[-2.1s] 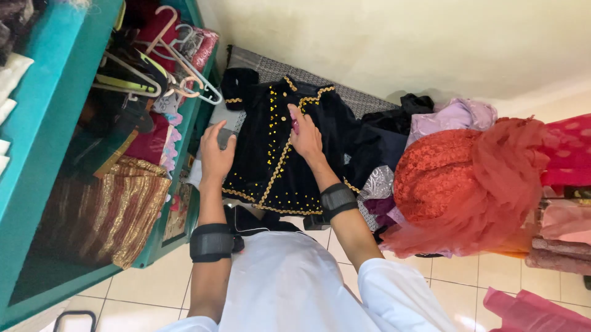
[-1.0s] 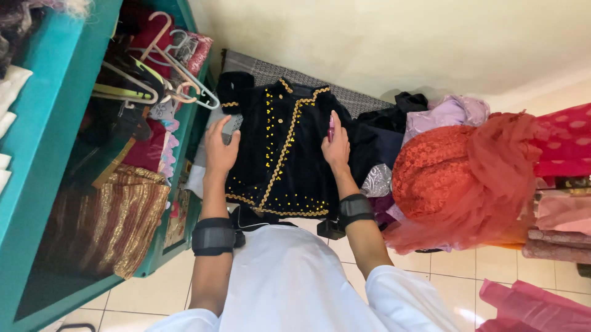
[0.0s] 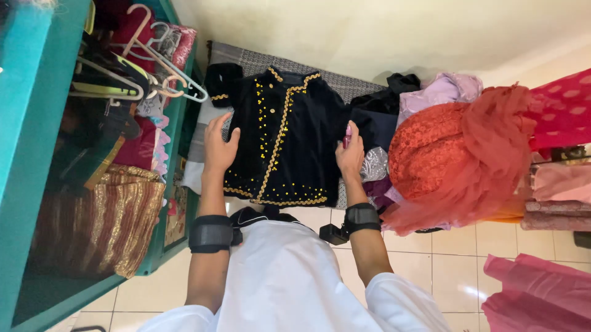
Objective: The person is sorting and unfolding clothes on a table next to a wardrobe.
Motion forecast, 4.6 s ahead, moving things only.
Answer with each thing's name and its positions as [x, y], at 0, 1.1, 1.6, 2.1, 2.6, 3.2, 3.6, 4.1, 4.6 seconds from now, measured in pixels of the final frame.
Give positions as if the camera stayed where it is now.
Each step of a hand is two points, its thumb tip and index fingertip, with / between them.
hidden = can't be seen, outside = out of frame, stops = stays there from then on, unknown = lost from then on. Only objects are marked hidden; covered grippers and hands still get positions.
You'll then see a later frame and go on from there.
small pink spray bottle: [347, 137] [297, 170] [270, 177] [254, 173] [288, 173] [343, 168] [347, 173] [348, 184] [349, 212]
left hand: [238, 129]/[230, 114] [214, 176]/[206, 161] [205, 180]/[195, 164] [208, 174]/[200, 160] [222, 176]/[219, 159] [242, 176]/[240, 157] [243, 179]/[240, 160] [230, 187]/[227, 168] [229, 202]/[226, 182]
right hand: [343, 144]/[352, 120] [295, 178]/[299, 152] [269, 185]/[266, 158] [254, 183]/[249, 154] [289, 181]/[284, 154] [341, 175]/[342, 147] [346, 178]/[347, 153] [345, 191]/[349, 166] [346, 217]/[351, 194]

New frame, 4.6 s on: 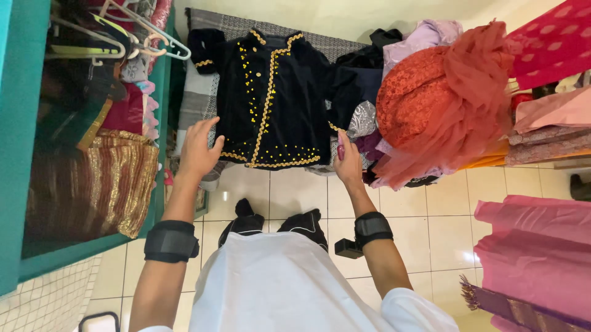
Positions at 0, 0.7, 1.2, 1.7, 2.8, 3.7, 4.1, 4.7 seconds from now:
small pink spray bottle: [341, 148] [331, 169] [302, 170] [264, 164] [257, 134] [254, 62] [248, 53] [252, 44]
left hand: [221, 137]/[216, 117] [215, 174]/[206, 153] [198, 180]/[187, 158] [187, 178]/[175, 156] [191, 160]/[178, 140] [205, 87]/[197, 67] [200, 83]/[192, 65] [197, 79]/[189, 62]
right hand: [339, 155]/[341, 130] [330, 172]/[330, 150] [302, 174]/[298, 151] [265, 169]/[256, 146] [258, 143]/[249, 117] [255, 73]/[249, 40] [250, 62]/[243, 29] [252, 56]/[246, 21]

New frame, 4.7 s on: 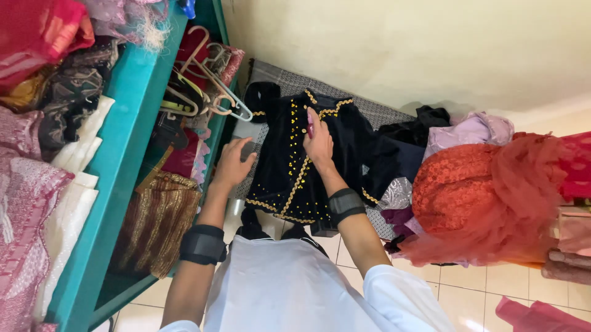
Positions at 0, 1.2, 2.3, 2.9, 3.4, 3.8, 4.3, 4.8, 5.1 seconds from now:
small pink spray bottle: [310, 126] [362, 129] [419, 168] [430, 190] [422, 213] [410, 232] [401, 245] [377, 252] [367, 256]
left hand: [255, 155]/[251, 137] [267, 160]/[265, 143] [309, 178]/[307, 162] [317, 194]/[315, 177] [301, 216]/[301, 199] [286, 232]/[286, 215] [275, 241]/[276, 224] [270, 240]/[270, 223] [265, 241]/[264, 224]
right hand: [308, 135]/[311, 107] [357, 138]/[367, 109] [415, 176]/[423, 151] [425, 199]/[437, 173] [415, 219]/[431, 197] [403, 236]/[422, 216] [395, 247]/[413, 228] [372, 256]/[384, 235] [363, 257]/[372, 238]

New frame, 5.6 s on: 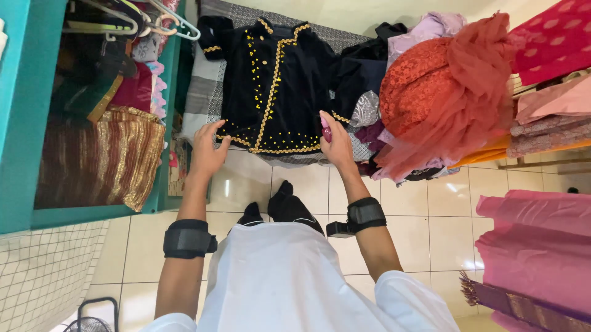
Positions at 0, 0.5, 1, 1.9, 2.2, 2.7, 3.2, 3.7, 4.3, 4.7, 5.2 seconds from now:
small pink spray bottle: [326, 132] [325, 122] [328, 109] [324, 90] [331, 79] [344, 60] [349, 48] [343, 47] [319, 42] [289, 37] [255, 25]
left hand: [228, 138]/[223, 121] [225, 133]/[219, 116] [222, 124]/[216, 107] [219, 110]/[212, 92] [220, 104]/[213, 86] [239, 84]/[232, 67] [251, 73]/[244, 56] [254, 76]/[247, 60] [242, 75]/[234, 57] [224, 74]/[217, 56] [207, 72]/[198, 53]
right hand: [323, 138]/[322, 110] [323, 128]/[322, 100] [326, 116]/[327, 87] [323, 99]/[325, 66] [329, 90]/[336, 53] [341, 70]/[347, 36] [346, 57]/[351, 25] [341, 54]/[342, 23] [317, 52]/[313, 21] [288, 46]/[284, 13] [255, 36]/outside

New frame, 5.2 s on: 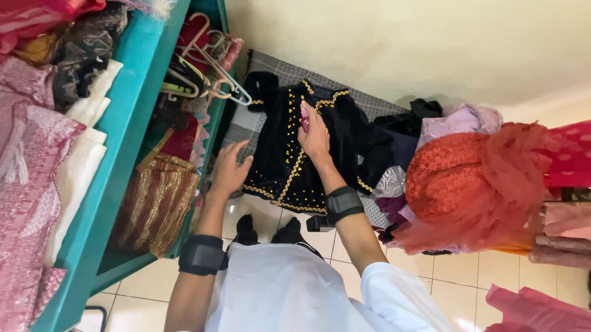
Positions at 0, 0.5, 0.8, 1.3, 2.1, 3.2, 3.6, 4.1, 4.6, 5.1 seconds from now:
small pink spray bottle: [305, 121] [295, 107] [295, 107] [311, 108] [388, 104] stops
left hand: [250, 157]/[246, 139] [246, 157]/[243, 140] [246, 157]/[243, 139] [248, 159]/[245, 141] [289, 150]/[286, 135] [305, 164]/[299, 150] [299, 152]/[293, 139] [304, 125]/[301, 111] [304, 116]/[297, 105] [315, 122]/[299, 128]
right hand: [302, 128]/[304, 100] [290, 115]/[292, 87] [289, 116]/[292, 87] [306, 117]/[312, 88] [379, 107]/[396, 94] [410, 86]/[421, 74] [359, 109]/[365, 100] [359, 104]/[362, 98] [325, 117]/[324, 114] [317, 82]/[307, 76]

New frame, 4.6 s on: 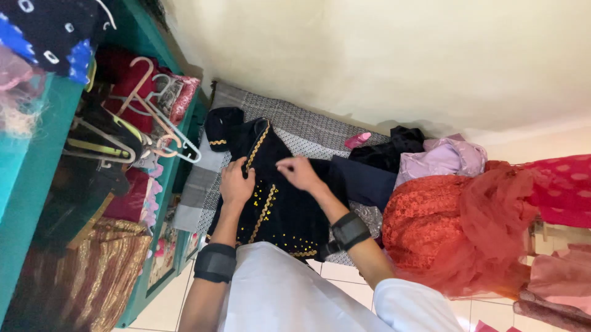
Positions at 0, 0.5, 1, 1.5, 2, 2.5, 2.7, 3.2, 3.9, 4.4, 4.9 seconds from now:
black velvet jacket with gold trim: [275, 196] [276, 190] [266, 195] [263, 201] [250, 194] [231, 217] [233, 244] [249, 298] [256, 312] outside [282, 311]
left hand: [253, 171]/[246, 159] [270, 173]/[253, 177] [234, 194]/[230, 192] [216, 215]/[211, 213] [188, 206]/[183, 204] [104, 262]/[97, 262] [60, 322]/[52, 322] outside outside outside outside
right hand: [279, 169]/[278, 165] [272, 126]/[261, 120] [284, 150]/[280, 145] [274, 164]/[255, 151] [287, 154]/[289, 144] [307, 228]/[313, 225] [306, 291]/[320, 298] outside outside outside outside

